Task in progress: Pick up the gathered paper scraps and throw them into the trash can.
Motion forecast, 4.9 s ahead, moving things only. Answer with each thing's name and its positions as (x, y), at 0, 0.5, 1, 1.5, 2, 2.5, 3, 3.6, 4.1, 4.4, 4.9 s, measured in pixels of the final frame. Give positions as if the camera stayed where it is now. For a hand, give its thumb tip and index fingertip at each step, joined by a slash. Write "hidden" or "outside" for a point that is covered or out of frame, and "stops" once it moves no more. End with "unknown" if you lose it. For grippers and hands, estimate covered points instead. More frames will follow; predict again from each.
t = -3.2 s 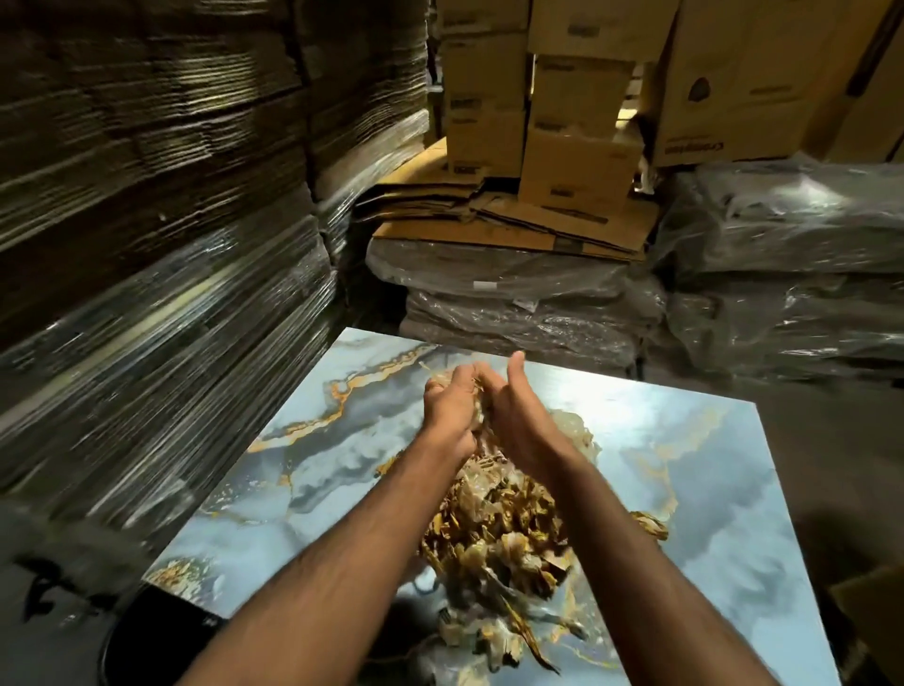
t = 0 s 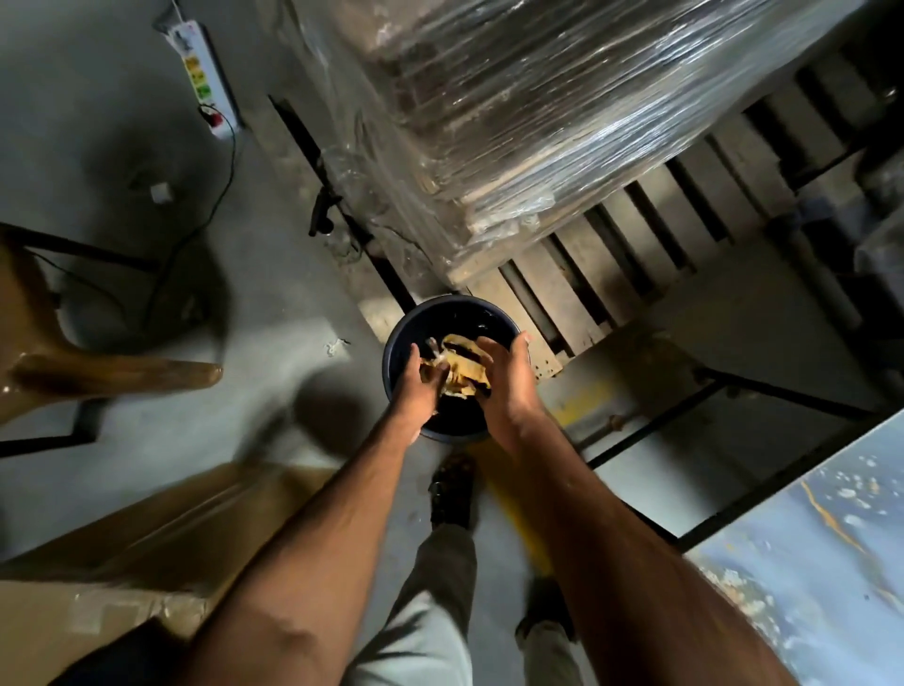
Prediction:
handful of brown paper scraps: (458, 368) (477, 404) (500, 446) (500, 446) (500, 446) (500, 446) hidden hidden hidden hidden hidden
left hand: (447, 359)/(416, 343) (549, 447)/(569, 421) outside outside outside outside unknown

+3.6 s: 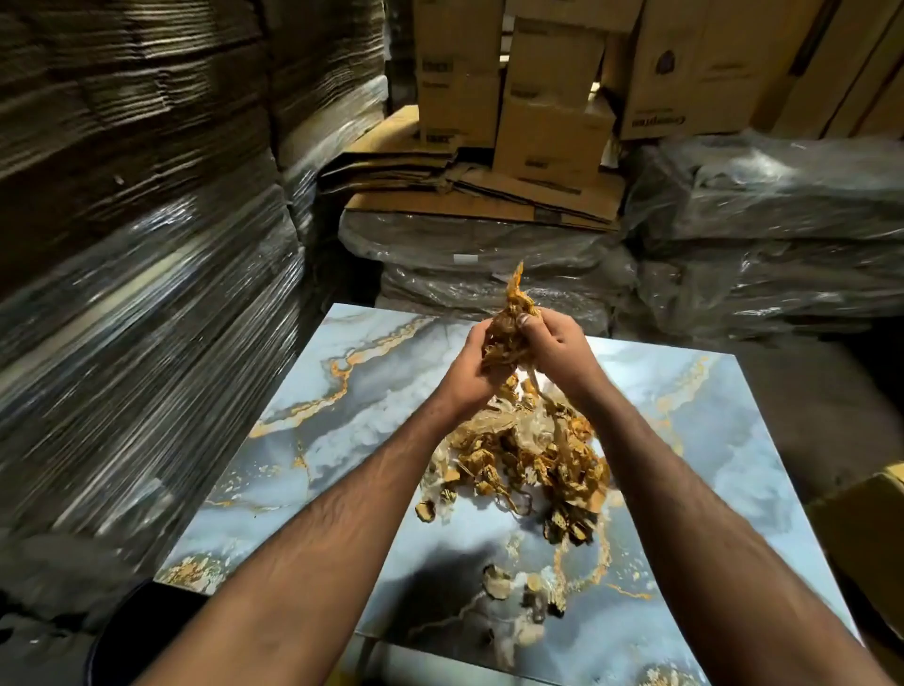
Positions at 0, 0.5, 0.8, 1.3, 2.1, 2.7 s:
handful of brown paper scraps: (511, 331) (506, 331) (493, 308) (514, 226) (545, 150) (531, 159)
left hand: (518, 369)/(503, 331) (500, 295)/(515, 324) (487, 292)/(495, 306) (489, 220)/(496, 226) (502, 101)/(552, 160) (464, 216)/(484, 224)
right hand: (518, 317)/(516, 343) (519, 311)/(494, 340) (497, 305)/(477, 322) (520, 242)/(524, 242) (521, 147)/(532, 150) (523, 158)/(531, 149)

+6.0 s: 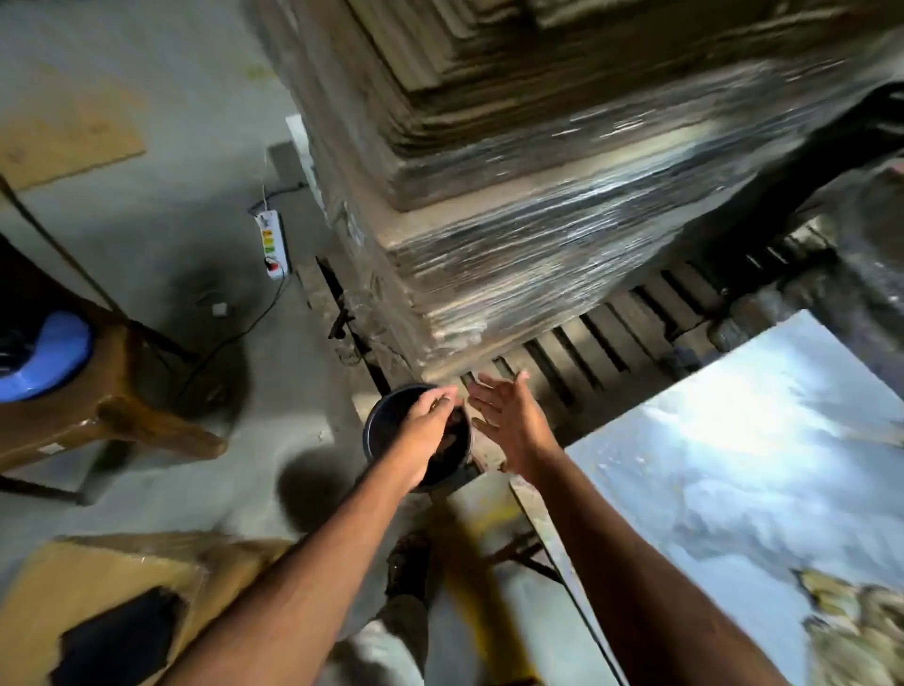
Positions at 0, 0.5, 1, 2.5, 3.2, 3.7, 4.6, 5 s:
handful of brown paper scraps: hidden hidden hidden outside (826, 682) outside outside outside
left hand: (452, 399)/(464, 395) (796, 605)/(805, 619) outside outside (884, 663)/(857, 590) outside/(866, 680) (855, 658)/(849, 655) outside
right hand: (522, 375)/(485, 388) outside outside outside (783, 684)/(842, 677) outside outside/(804, 667) outside

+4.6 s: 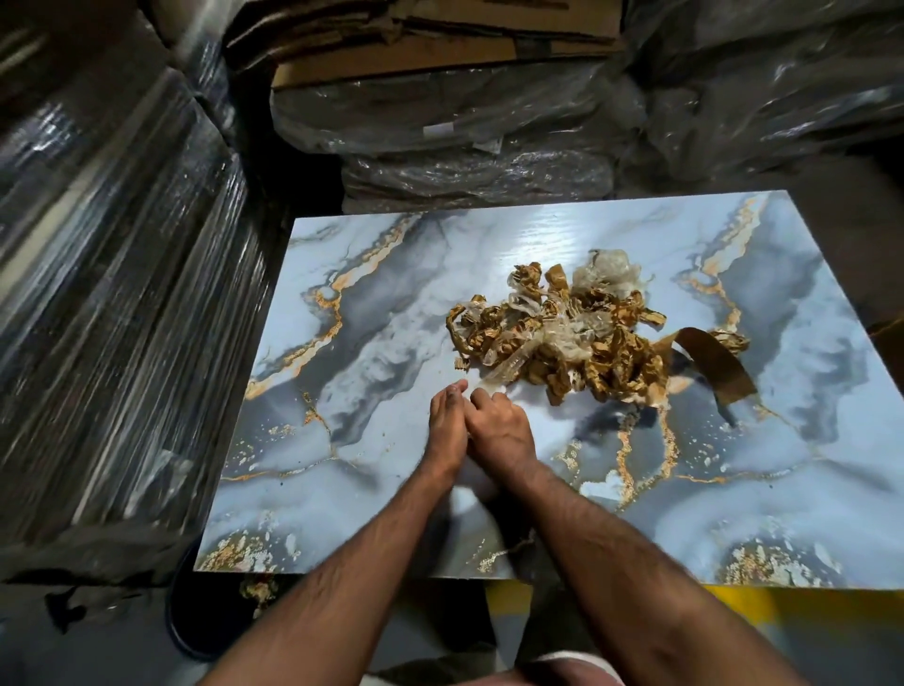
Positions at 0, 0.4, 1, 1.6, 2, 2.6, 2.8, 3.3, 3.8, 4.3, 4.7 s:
handful of brown paper scraps: (477, 407) (513, 370) (572, 186) (567, 206) (578, 204) (361, 294) (216, 363) (13, 538) (176, 593) (227, 587) (215, 598)
left hand: (452, 386)/(466, 381) (463, 371)/(480, 375) (544, 331)/(550, 297) (536, 171)/(632, 180) (622, 155)/(646, 176) (308, 293)/(374, 273) (143, 358)/(223, 346) outside (130, 594)/(163, 591) (182, 602)/(192, 615) (139, 620)/(180, 599)
right hand: (469, 446)/(463, 414) (488, 377)/(486, 378) (531, 183)/(552, 207) (574, 237)/(571, 176) (612, 200)/(583, 205) (344, 295)/(353, 299) (190, 368)/(194, 381) outside (105, 568)/(173, 575) (191, 548)/(203, 555) (184, 536)/(185, 554)

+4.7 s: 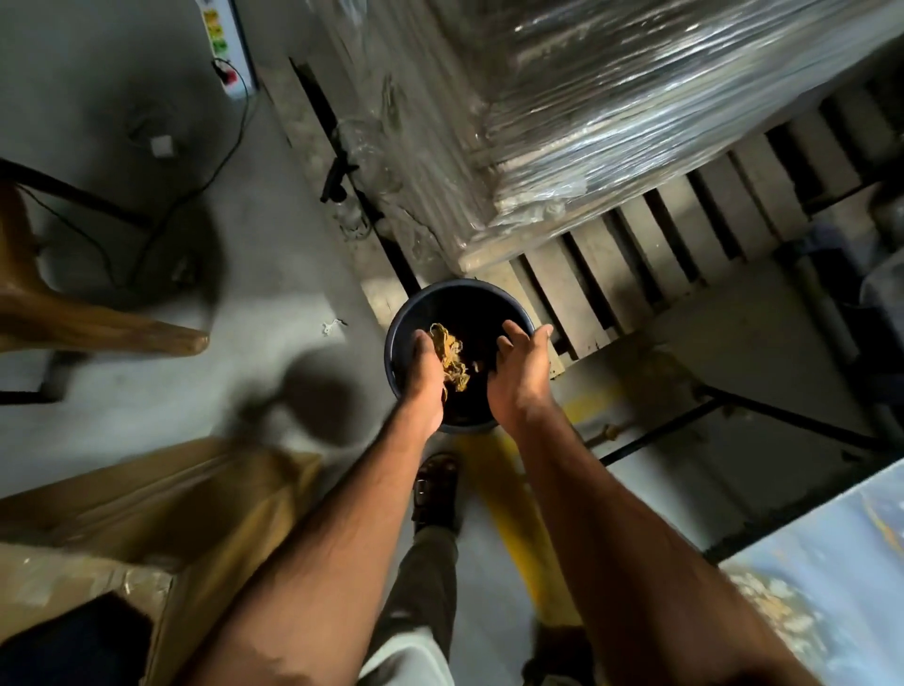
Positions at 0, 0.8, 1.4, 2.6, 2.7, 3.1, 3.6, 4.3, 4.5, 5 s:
handful of brown paper scraps: (449, 359) (464, 404) (464, 404) (464, 404) (464, 404) (464, 404) (464, 404) (464, 404) (464, 404) hidden

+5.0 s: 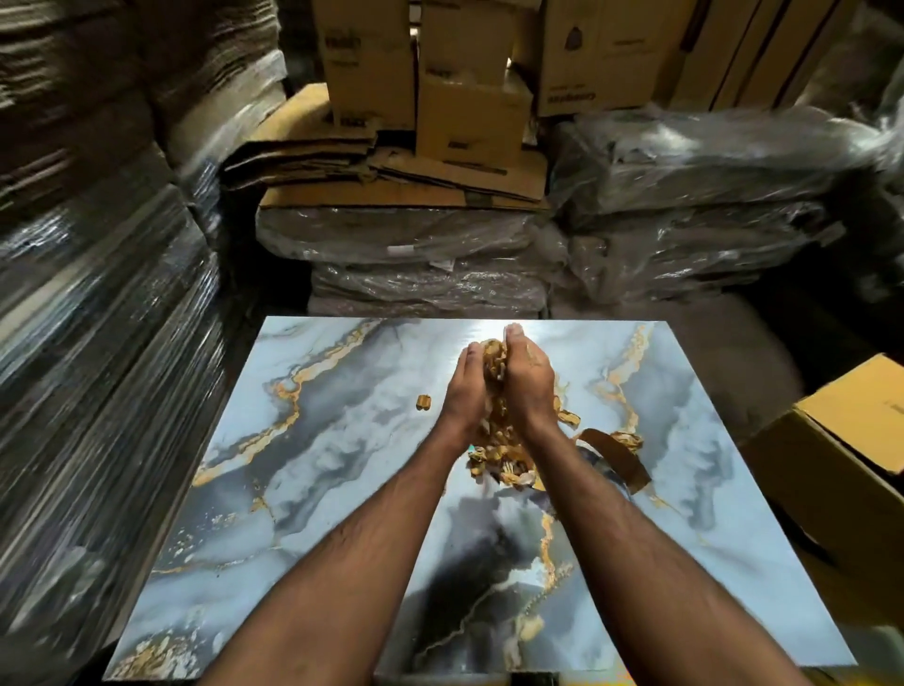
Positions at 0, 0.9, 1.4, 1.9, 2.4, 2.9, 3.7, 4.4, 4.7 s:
handful of brown paper scraps: (494, 368) (538, 306) (559, 296) (568, 281) (547, 271) (563, 286) (530, 325) (261, 483) outside
left hand: (481, 340)/(497, 352) (524, 282)/(546, 298) (563, 274)/(592, 288) (531, 239)/(563, 263) (537, 311)/(561, 306) (550, 263)/(550, 260) (512, 297)/(541, 303) (236, 463)/(281, 446) outside
right hand: (512, 329)/(495, 361) (550, 277)/(538, 297) (569, 269)/(555, 266) (551, 263)/(557, 274) (584, 227)/(579, 233) (600, 245)/(547, 269) (533, 294)/(520, 282) (248, 455)/(229, 414) outside

